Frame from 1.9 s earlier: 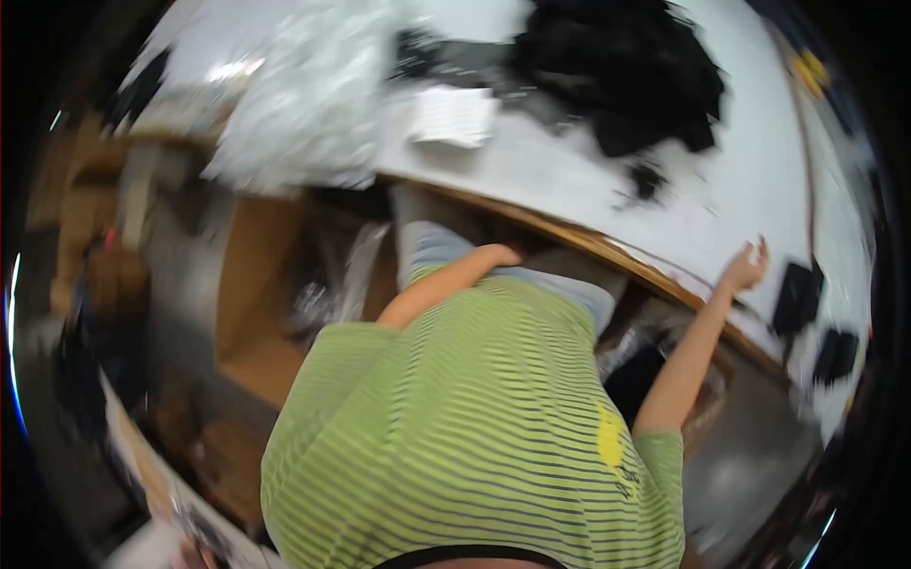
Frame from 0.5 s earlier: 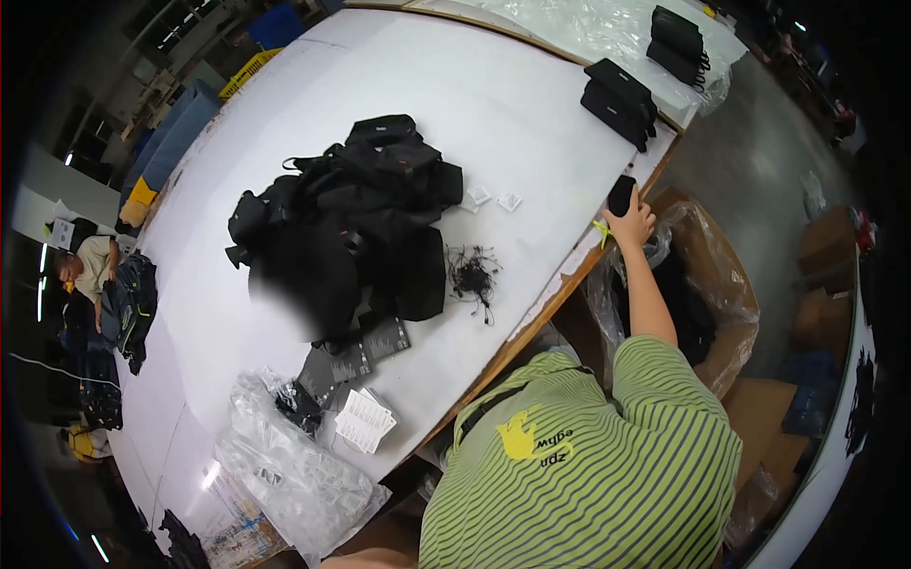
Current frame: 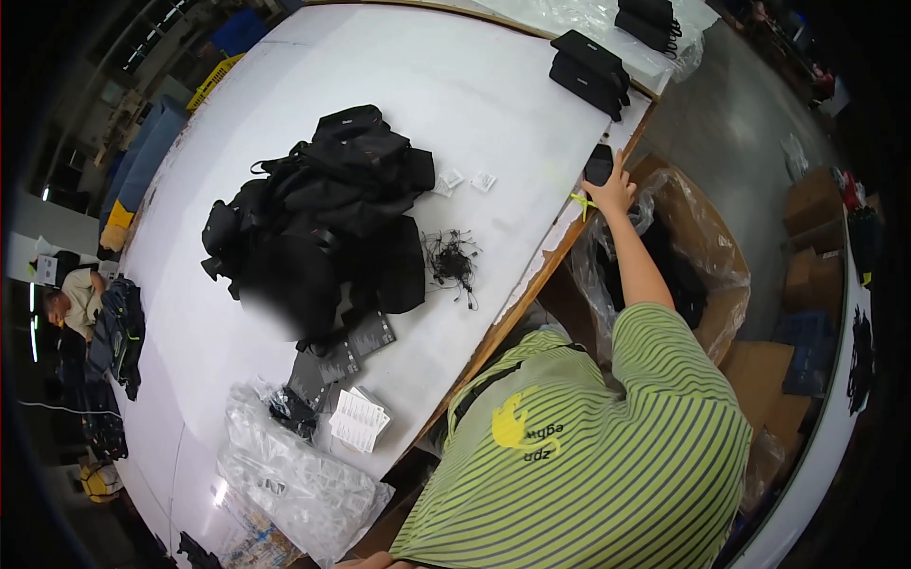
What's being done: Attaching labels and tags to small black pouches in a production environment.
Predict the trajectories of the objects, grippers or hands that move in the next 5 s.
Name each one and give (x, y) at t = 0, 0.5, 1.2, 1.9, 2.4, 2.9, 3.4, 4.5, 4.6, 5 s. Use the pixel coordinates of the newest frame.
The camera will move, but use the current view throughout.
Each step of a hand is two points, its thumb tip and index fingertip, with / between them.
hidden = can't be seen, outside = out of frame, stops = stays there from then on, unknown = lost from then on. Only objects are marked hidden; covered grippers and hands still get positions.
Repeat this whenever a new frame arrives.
left hand: outside outside outside outside outside (455, 561)/(456, 525) (468, 541)/(451, 511) (435, 525)/(420, 514) (419, 532)/(402, 523) (313, 451)/(295, 456)
right hand: (583, 186)/(619, 150) (587, 186)/(623, 151) (584, 174)/(610, 144) (589, 161)/(594, 144) (592, 158)/(594, 146) (488, 231)/(489, 221) (478, 214)/(480, 208) (449, 178)/(447, 166) (441, 160)/(439, 144) (409, 202)/(402, 185)

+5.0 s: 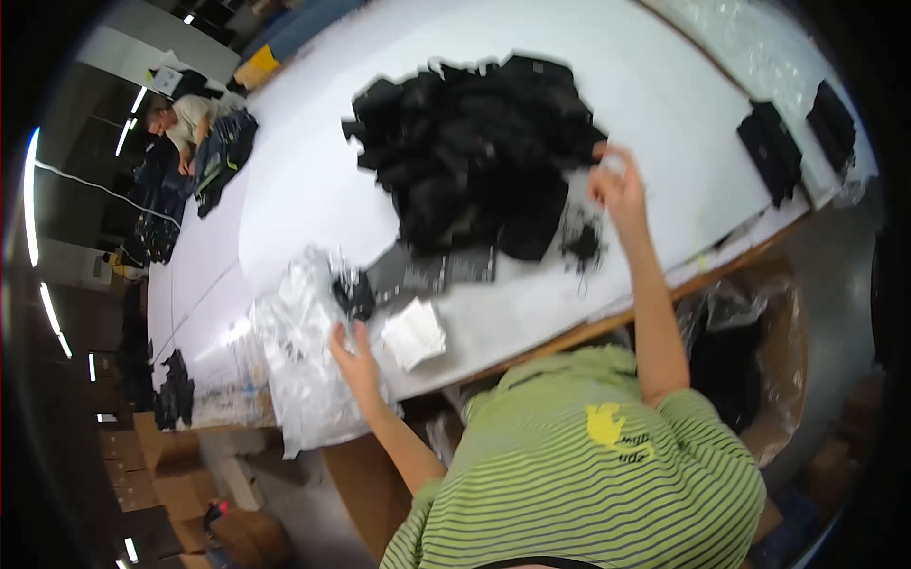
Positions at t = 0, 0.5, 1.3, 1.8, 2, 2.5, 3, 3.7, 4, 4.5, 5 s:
black zippered pouch: hidden hidden hidden hidden hidden hidden (555, 223) (539, 214) (544, 240) (540, 264) (532, 272)
black and white hang tag set with string: hidden (412, 327) (482, 312) (498, 328) (516, 350) (534, 356) (557, 309) (589, 285) (574, 306) (543, 343) (544, 337)
left hand: (358, 327)/(337, 323) (416, 324)/(388, 322) (502, 314)/(482, 288) (504, 320)/(496, 311) (499, 335)/(507, 324) (531, 328)/(530, 330) (540, 212)/(529, 206) (556, 265)/(558, 249) (540, 300)/(548, 290) (530, 327)/(529, 326) (527, 331)/(528, 328)
right hand: (595, 172)/(596, 154) (587, 241)/(584, 216) (507, 296)/(497, 257) (515, 305)/(507, 275) (527, 318)/(529, 313) (540, 329)/(543, 325) (567, 300)/(565, 303) (579, 265)/(579, 265) (558, 305)/(558, 300) (548, 331)/(546, 323) (562, 320)/(561, 311)

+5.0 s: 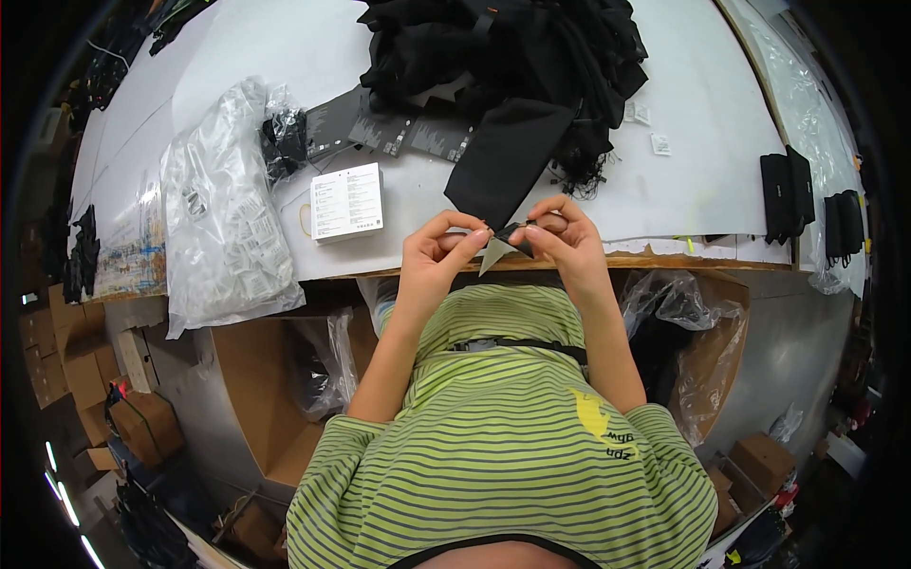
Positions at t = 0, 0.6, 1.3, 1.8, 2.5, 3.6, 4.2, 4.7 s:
black zippered pouch: (507, 161) (509, 163) (512, 173) (517, 226) (475, 261) (461, 313) (474, 291) (518, 292)
black and white hang tag set with string: (503, 246) (522, 263) hidden hidden hidden (632, 202) (572, 193) hidden
left hand: (483, 233)/(482, 229) (497, 247)/(492, 247) (535, 289)/(536, 282) (471, 239)/(491, 226) (445, 279)/(429, 264) (428, 338)/(415, 319) (443, 325)/(435, 303) (508, 299)/(506, 283)
right hand: (531, 230)/(531, 219) (512, 238)/(511, 238) (535, 185)/(528, 189) (543, 221)/(553, 212) (529, 299)/(524, 246) (631, 205)/(626, 208) (579, 191)/(572, 205) (527, 325)/(538, 309)

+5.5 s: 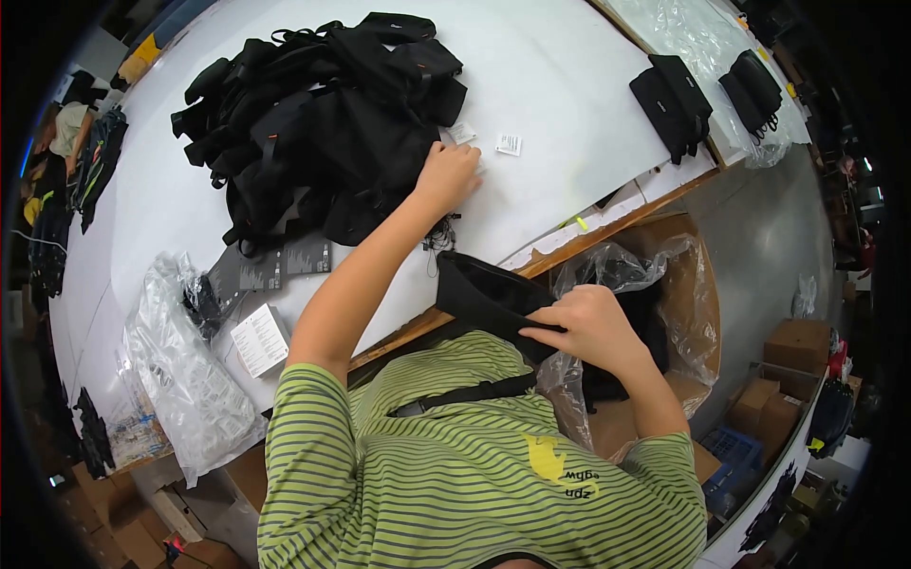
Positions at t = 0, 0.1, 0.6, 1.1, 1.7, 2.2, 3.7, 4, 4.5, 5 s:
black zippered pouch: (494, 302) (474, 316) (373, 313) (222, 376) (250, 411) (271, 416) (278, 386) (280, 379) (269, 426) (279, 404)
small white desiccant packet: (447, 215) (446, 225) (443, 272) hidden hidden hidden hidden hidden hidden hidden
left hand: (477, 168)/(474, 161) (474, 178)/(471, 168) (387, 286)/(347, 246) (310, 315)/(314, 297) (349, 325)/(360, 313) (344, 320)/(352, 302) (269, 326)/(282, 311) (286, 319)/(302, 301) (315, 360)/(289, 324) (320, 355)/(314, 347)
right hand: (533, 337)/(541, 323) (527, 339)/(533, 326) (485, 317)/(490, 304) (402, 287)/(398, 315) (375, 261)/(378, 253) (353, 296)/(356, 288) (373, 410)/(372, 401) (372, 384)/(337, 376) (380, 337)/(358, 296) (399, 337)/(374, 308)

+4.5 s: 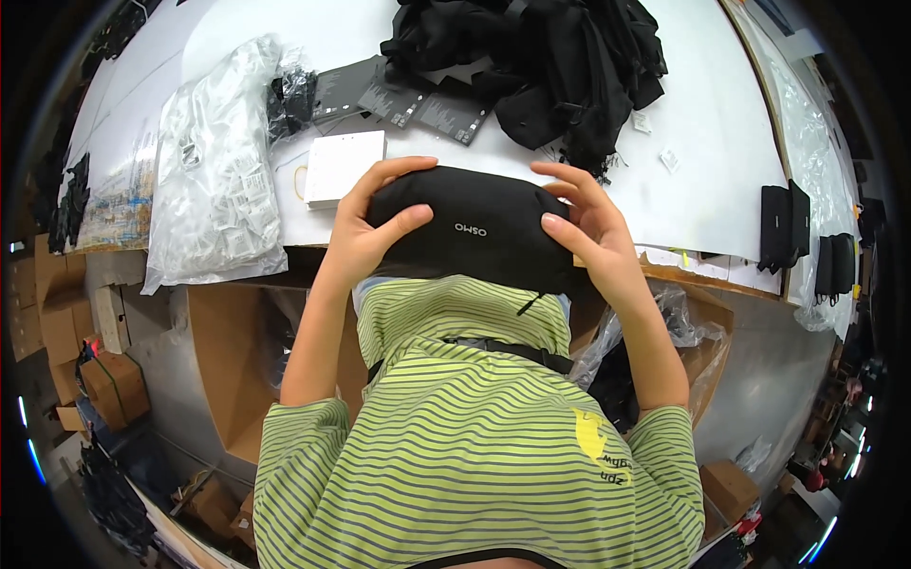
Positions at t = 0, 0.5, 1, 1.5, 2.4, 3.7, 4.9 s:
black zippered pouch: (471, 228) (499, 177) (522, 187) (498, 170) (769, 191) (768, 207) (768, 207)
left hand: (431, 211)/(422, 158) (425, 212)/(424, 200) (444, 206)/(441, 202) (447, 214)/(443, 208) outside (516, 269)/(539, 244) (476, 207)/(459, 194)
right hand: (540, 228)/(535, 176) (543, 240)/(534, 199) (556, 224)/(553, 209) (539, 229)/(550, 186) (764, 215)/(777, 213) (621, 169)/(630, 168) (543, 207)/(549, 152)

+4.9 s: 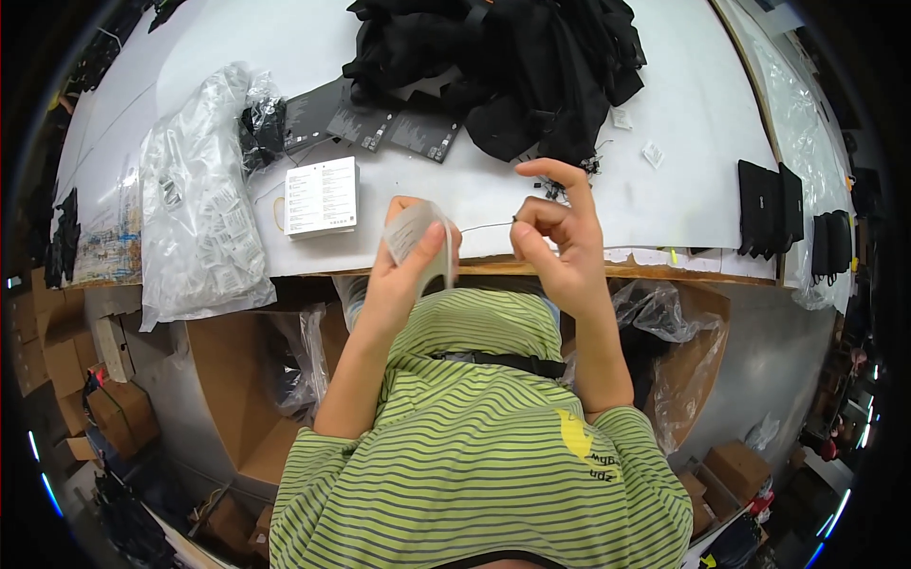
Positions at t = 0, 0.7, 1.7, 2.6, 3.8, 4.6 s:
black and white hang tag set with string: (421, 245) (459, 244) (465, 247) (462, 282) (481, 243) (494, 227)
left hand: (450, 236)/(433, 221) (460, 240)/(462, 228) (456, 247)/(465, 230) (454, 254)/(466, 253) outside (487, 48)/(468, 31)
right hand: (518, 231)/(522, 173) (500, 240)/(506, 181) (494, 239)/(501, 224) (488, 258)/(491, 247) (498, 259)/(497, 258) (503, 236)/(502, 235)

